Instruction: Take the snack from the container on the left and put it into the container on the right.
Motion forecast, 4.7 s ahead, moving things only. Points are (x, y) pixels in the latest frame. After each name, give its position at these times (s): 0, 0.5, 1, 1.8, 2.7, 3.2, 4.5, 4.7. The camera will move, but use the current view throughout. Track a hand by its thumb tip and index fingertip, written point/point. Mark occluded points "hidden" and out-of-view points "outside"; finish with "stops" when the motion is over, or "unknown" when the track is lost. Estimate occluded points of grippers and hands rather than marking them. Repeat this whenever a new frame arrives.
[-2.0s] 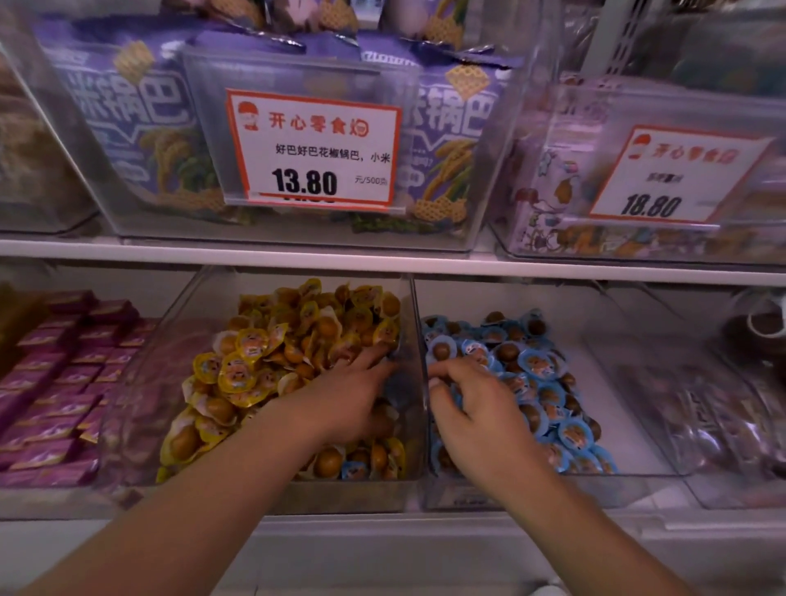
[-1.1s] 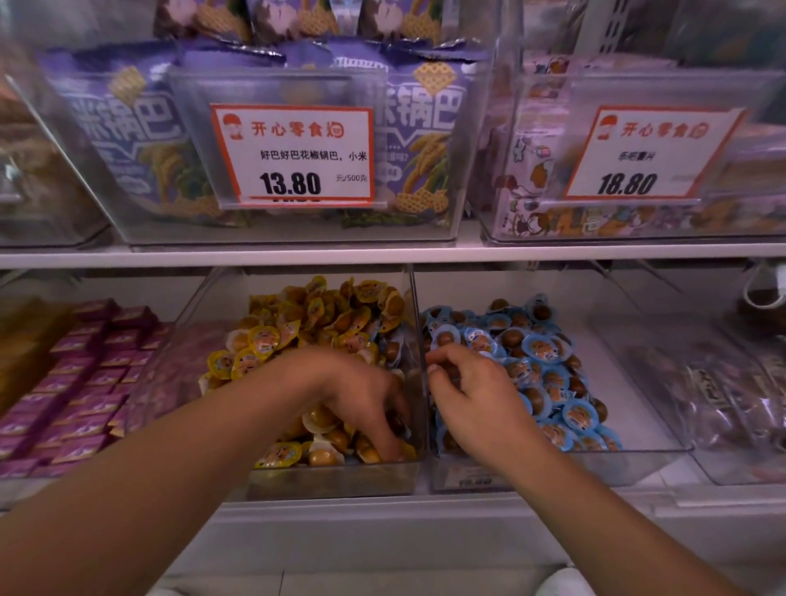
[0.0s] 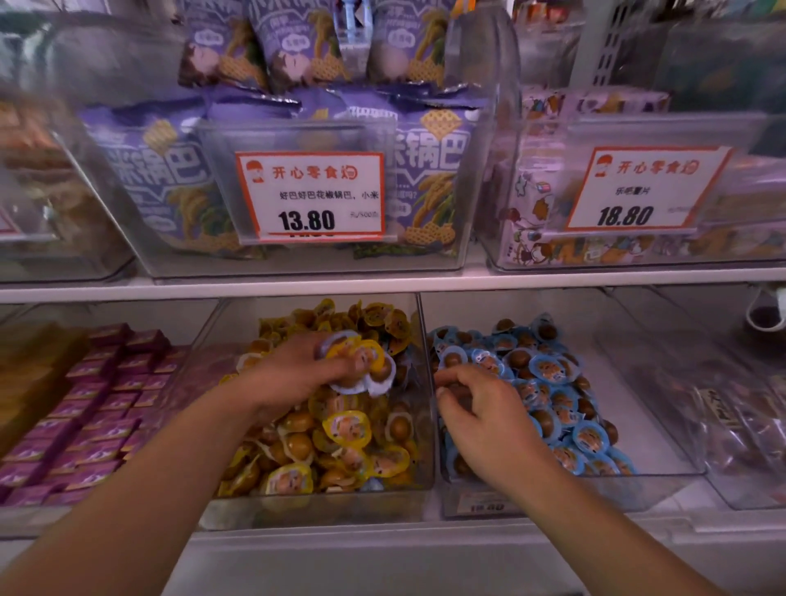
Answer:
handful of small snack cups: (359, 364) (285, 372) (327, 344) (395, 359) hidden hidden hidden hidden
left hand: (370, 364)/(369, 367) (279, 353)/(296, 356) (276, 358)/(275, 337) (432, 419)/(397, 298) (401, 370)/(403, 337) (374, 374)/(341, 350) (386, 345)/(381, 340) (346, 360)/(329, 361)
right hand: (438, 386)/(426, 379) (313, 342)/(277, 353) (315, 351)/(313, 341) (373, 369)/(363, 350) (410, 397)/(397, 341) (408, 399)/(398, 342) (407, 391)/(397, 342) (403, 373)/(396, 335)

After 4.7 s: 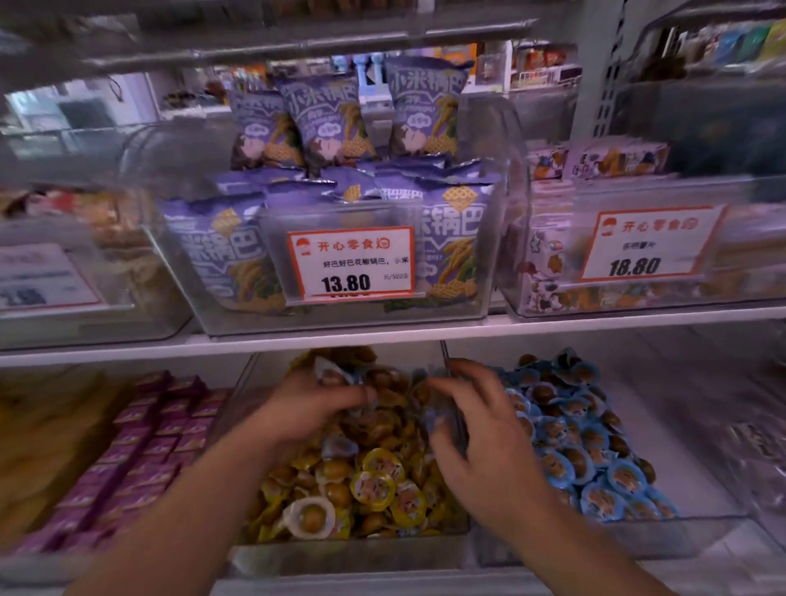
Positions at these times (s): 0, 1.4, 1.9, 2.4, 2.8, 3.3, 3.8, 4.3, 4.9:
bunch of blue snack cups: (334, 375) (372, 420) (386, 416) (378, 440) (392, 433) (449, 413) hidden hidden hidden
blue snack cup: hidden hidden (298, 453) (320, 412) (374, 404) hidden hidden hidden hidden
blue snack cup: hidden hidden (246, 527) (246, 527) (246, 527) (246, 527) (245, 528) (244, 528) (242, 450)
blue snack cup: hidden hidden (330, 516) (330, 516) (330, 516) (330, 516) (330, 516) (329, 516) (361, 434)
left hand: (376, 404)/(360, 405) (311, 502)/(322, 436) (274, 431)/(299, 411) (326, 409)/(316, 401) (377, 399)/(384, 361) (435, 409)/(434, 346) (378, 417)/(393, 411) (232, 563)/(263, 517) (283, 447)/(279, 422)
right hand: (433, 416)/(423, 378) (365, 412)/(360, 402) (373, 388)/(368, 417) (367, 406)/(353, 432) (389, 387)/(347, 401) (407, 402)/(400, 388) (545, 352)/(524, 363) (330, 514)/(315, 474) (352, 442)/(338, 424)

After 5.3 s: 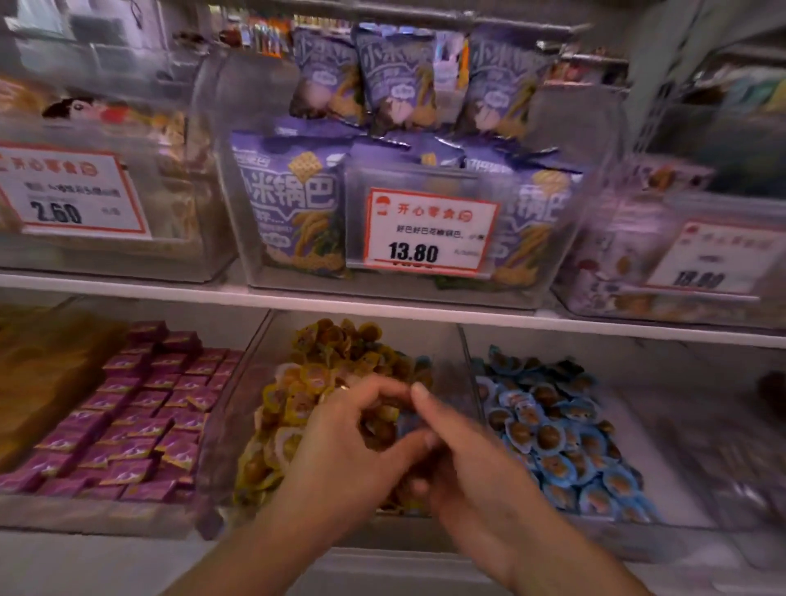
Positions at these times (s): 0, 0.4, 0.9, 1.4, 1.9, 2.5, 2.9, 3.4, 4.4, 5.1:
blue snack cup: (430, 401) (559, 394) (538, 394) (558, 363) (480, 372) (547, 428) hidden hidden hidden hidden
blue snack cup: (454, 423) (534, 437) (531, 427) (527, 416) (448, 383) (525, 432) hidden hidden hidden hidden
blue snack cup: hidden hidden hidden (393, 374) (389, 362) (539, 369) hidden hidden hidden hidden
left hand: (432, 432)/(424, 390) (451, 412)/(445, 382) (437, 419)/(436, 398) (384, 354)/(398, 348) (401, 356)/(413, 344) (532, 391)/(537, 340) (452, 350)/(473, 341) (430, 455)/(425, 421) (441, 377)/(416, 363) (444, 403)/(431, 384)
right hand: (406, 394)/(380, 401) (524, 385)/(518, 379) (505, 388)/(496, 380) (518, 353)/(510, 348) (437, 356)/(434, 362) (513, 364)/(476, 379) (608, 393)/(599, 377) (497, 399)/(486, 370) (462, 402)/(440, 381) (463, 404)/(440, 383)

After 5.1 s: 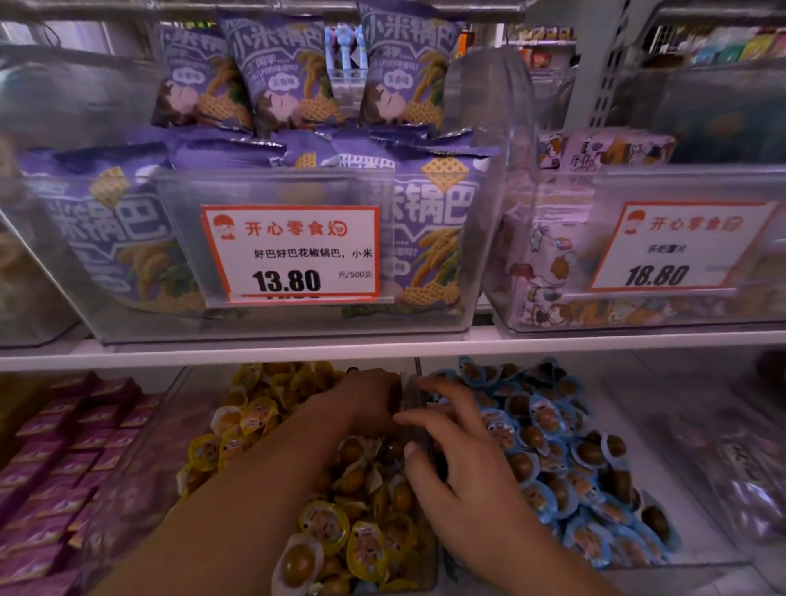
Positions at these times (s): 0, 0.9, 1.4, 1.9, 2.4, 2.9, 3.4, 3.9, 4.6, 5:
bunch of blue snack cups: hidden (238, 474) (228, 472) (257, 532) (259, 459) (389, 464) hidden hidden hidden hidden
blue snack cup: hidden hidden (307, 509) (312, 518) (277, 529) hidden hidden hidden hidden hidden
left hand: (412, 428)/(400, 406) (238, 453)/(258, 431) (259, 473)/(250, 468) (267, 553)/(280, 505) (277, 439)/(264, 421) (420, 526)/(369, 377) (414, 511)/(410, 444) (324, 423)/(325, 401) (348, 444)/(355, 418) (390, 461)/(379, 444)
right hand: (408, 445)/(387, 418) (255, 466)/(255, 434) (269, 537)/(269, 531) (290, 535)/(297, 500) (292, 431)/(220, 456) (363, 435)/(360, 420) (509, 426)/(504, 416) (430, 430)/(424, 423) stops

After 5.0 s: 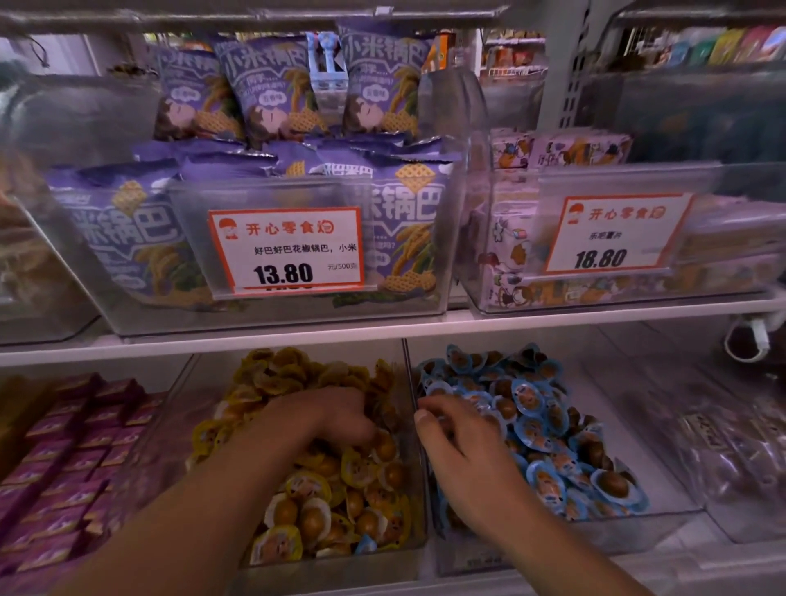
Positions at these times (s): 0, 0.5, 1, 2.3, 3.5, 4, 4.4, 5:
bunch of blue snack cups: hidden hidden (369, 385) (196, 445) (226, 454) (431, 423) hidden hidden
left hand: (384, 443)/(373, 430) (401, 455)/(394, 411) (389, 406)/(383, 402) (203, 451)/(222, 412) (227, 435)/(240, 406) (449, 484)/(397, 360) (376, 462)/(408, 442) (351, 449)/(348, 419)
right hand: (415, 408)/(411, 406) (417, 405)/(408, 401) (418, 405)/(409, 403) (286, 444)/(274, 438) (274, 464)/(264, 447) (402, 402)/(385, 404) (562, 406)/(554, 395) (398, 455)/(382, 419)

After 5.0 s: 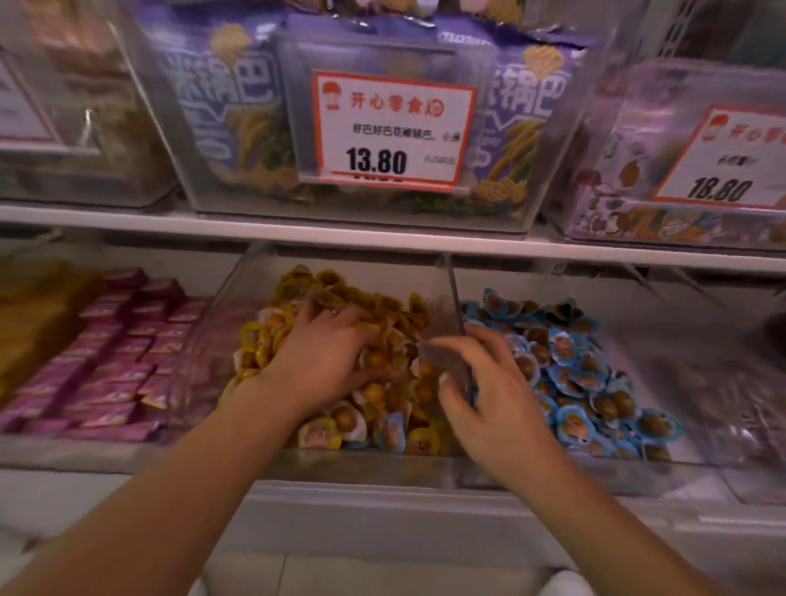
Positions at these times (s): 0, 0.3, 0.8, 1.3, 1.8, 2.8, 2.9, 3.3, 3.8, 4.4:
blue snack cup: (393, 433) hidden hidden hidden (361, 356) (400, 324) (457, 304) hidden hidden hidden
yellow snack cup: hidden hidden hidden hidden (394, 343) (332, 331) (337, 318) hidden hidden hidden
left hand: (387, 368)/(384, 343) (407, 379)/(420, 363) (400, 430)/(386, 426) (419, 459)/(387, 446) (378, 349)/(379, 343) (336, 300)/(366, 319) (344, 307)/(365, 317) (419, 376)/(426, 333) (363, 392)/(361, 387) (392, 353)/(407, 352)
right hand: (439, 376)/(427, 341) (438, 378)/(427, 344) (438, 381)/(427, 342) (437, 383)/(427, 342) (435, 381)/(431, 339) (387, 348)/(394, 298) (440, 323)/(451, 282) (463, 343)/(463, 310) (442, 357)/(437, 316) (461, 336)/(437, 316)

